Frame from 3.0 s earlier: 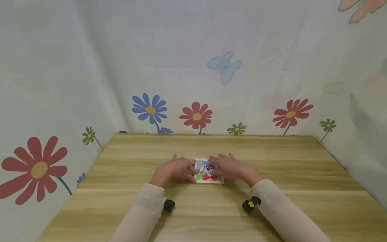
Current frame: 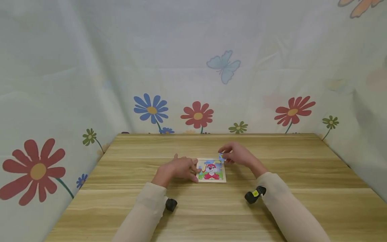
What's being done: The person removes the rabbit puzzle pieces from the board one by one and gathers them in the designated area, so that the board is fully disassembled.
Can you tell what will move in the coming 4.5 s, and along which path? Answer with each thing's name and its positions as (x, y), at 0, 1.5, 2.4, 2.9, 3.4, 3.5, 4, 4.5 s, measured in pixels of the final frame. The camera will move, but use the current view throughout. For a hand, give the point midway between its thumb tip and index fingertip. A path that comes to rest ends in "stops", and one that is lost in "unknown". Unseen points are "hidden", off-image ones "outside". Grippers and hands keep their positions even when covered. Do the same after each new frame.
blue puzzle corner piece with yellow-green spot: (222, 158) (231, 161) stops
right hand: (216, 153) (226, 161) (220, 156) (202, 163) (201, 164) (202, 164) (202, 163) (203, 161)

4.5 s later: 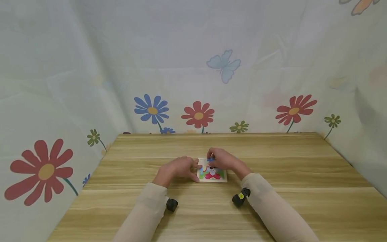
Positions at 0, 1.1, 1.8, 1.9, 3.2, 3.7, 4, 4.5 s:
blue and red puzzle edge piece: (212, 160) (228, 157) (243, 159) (243, 160) (241, 161) hidden hidden hidden
right hand: (204, 160) (222, 153) (237, 159) (237, 160) (236, 155) (221, 158) (213, 161) (212, 164)

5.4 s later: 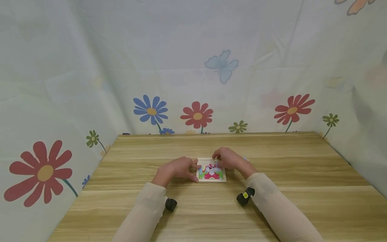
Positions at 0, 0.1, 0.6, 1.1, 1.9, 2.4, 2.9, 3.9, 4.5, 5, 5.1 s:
blue puzzle corner piece with yellow ear: (216, 161) (217, 161) (218, 162) (221, 159) (253, 159) stops
right hand: (210, 161) (210, 161) (211, 161) (215, 156) (246, 155) (248, 158) (247, 158) (210, 162) (201, 168) stops

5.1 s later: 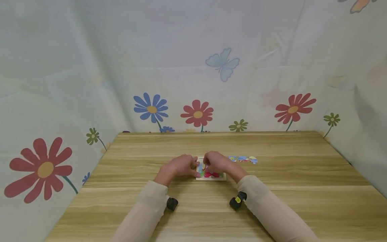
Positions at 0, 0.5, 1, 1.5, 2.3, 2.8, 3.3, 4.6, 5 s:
light blue puzzle edge piece with drooping ear: (201, 167) (202, 166) (211, 162) (234, 166) (234, 168) (234, 168) (234, 168) hidden hidden
right hand: (201, 166) (201, 164) (209, 161) (230, 163) (229, 165) (231, 166) (230, 166) (208, 166) (208, 168)

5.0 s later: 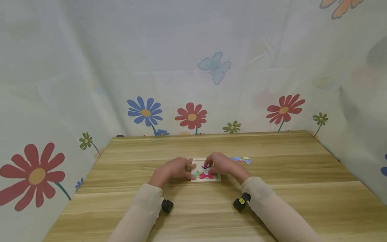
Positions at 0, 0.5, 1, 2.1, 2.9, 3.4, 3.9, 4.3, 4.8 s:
puzzle piece with white rabbit face: (206, 169) (206, 169) (206, 167) (206, 167) (206, 167) (206, 166) (207, 166) (209, 164) (239, 164)
right hand: (203, 169) (201, 168) (200, 168) (199, 167) (200, 167) (200, 167) (202, 163) (204, 160) (232, 158)

